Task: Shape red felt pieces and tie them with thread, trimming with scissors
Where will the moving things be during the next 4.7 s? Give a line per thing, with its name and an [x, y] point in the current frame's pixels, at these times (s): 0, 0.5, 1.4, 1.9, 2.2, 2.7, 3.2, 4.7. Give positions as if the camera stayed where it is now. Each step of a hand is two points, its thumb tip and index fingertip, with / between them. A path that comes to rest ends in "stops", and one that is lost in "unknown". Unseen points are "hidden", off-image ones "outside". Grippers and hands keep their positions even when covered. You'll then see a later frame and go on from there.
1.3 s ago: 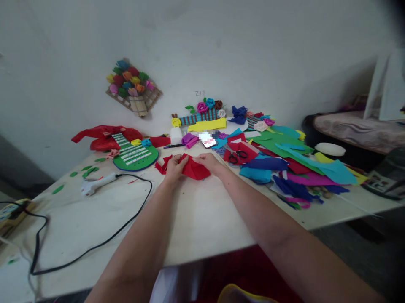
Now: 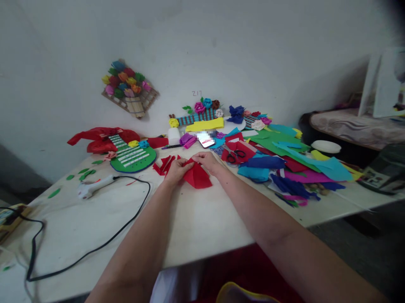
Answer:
red felt piece: [197, 176] [197, 176] [197, 176] [195, 170] stops
left hand: [196, 164]/[193, 167] [194, 164]/[192, 166] [194, 165]/[193, 165] [188, 156]/[188, 165] [186, 155]/[186, 166] [186, 159]/[188, 166] stops

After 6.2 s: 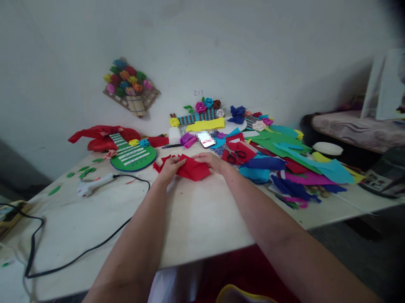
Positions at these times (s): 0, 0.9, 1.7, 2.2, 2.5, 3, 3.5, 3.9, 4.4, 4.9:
right hand: [195, 161]/[192, 159] [198, 159]/[191, 157] [197, 161]/[189, 156] [200, 151]/[195, 153] [193, 157]/[198, 162] stops

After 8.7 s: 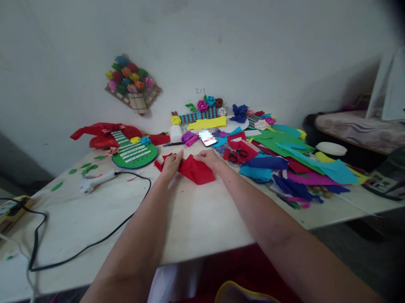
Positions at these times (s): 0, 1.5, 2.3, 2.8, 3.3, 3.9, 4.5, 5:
red felt piece: [196, 171] [193, 164] [190, 158] [193, 162] [194, 162] [195, 165] stops
left hand: [183, 151]/[183, 163] [186, 153]/[182, 161] [181, 149]/[183, 155] [185, 154]/[182, 161] [186, 155]/[184, 161] [188, 159]/[184, 163] [186, 160]/[186, 156] [185, 160]/[186, 157]
right hand: [194, 158]/[195, 159] [198, 149]/[196, 156] [192, 157]/[194, 160] [195, 156]/[197, 158] [196, 155]/[200, 158] [197, 156]/[197, 157] [198, 156]/[196, 152] [201, 158]/[196, 155]

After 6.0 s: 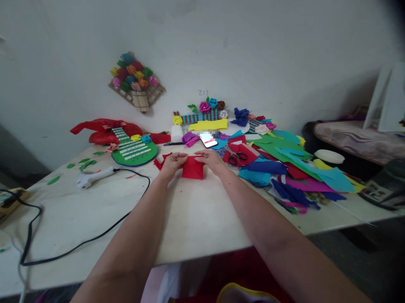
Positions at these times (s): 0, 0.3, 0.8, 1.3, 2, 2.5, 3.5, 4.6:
left hand: [188, 158]/[187, 156] [187, 157]/[183, 160] [186, 155]/[184, 162] [184, 151]/[182, 160] [182, 154]/[187, 157] [184, 158]/[186, 155] [183, 159]/[183, 160] [189, 161]/[187, 160]
right hand: [195, 159]/[195, 154] [194, 160]/[194, 155] [193, 160]/[193, 156] [193, 161]/[193, 157] [193, 161]/[193, 158] [194, 160]/[194, 157] [195, 162]/[190, 160] [195, 163]/[189, 161]

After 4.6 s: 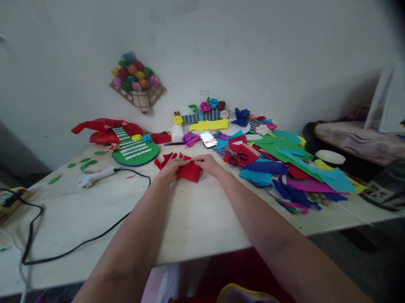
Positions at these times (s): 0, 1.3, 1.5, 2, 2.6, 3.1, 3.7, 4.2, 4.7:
left hand: [190, 161]/[188, 160] [191, 164]/[188, 160] [192, 166]/[190, 160] [196, 169]/[196, 160] [196, 171]/[194, 167] [196, 171]/[194, 167] [197, 171]/[195, 166] [194, 166]/[192, 163] [194, 167]/[193, 161]
right hand: [196, 163]/[190, 161] [199, 152]/[199, 162] [195, 156]/[197, 164] [193, 161]/[196, 163] [194, 156]/[195, 162] [195, 154]/[198, 161] [193, 159]/[198, 163] [194, 161]/[198, 164] [194, 157]/[198, 162]

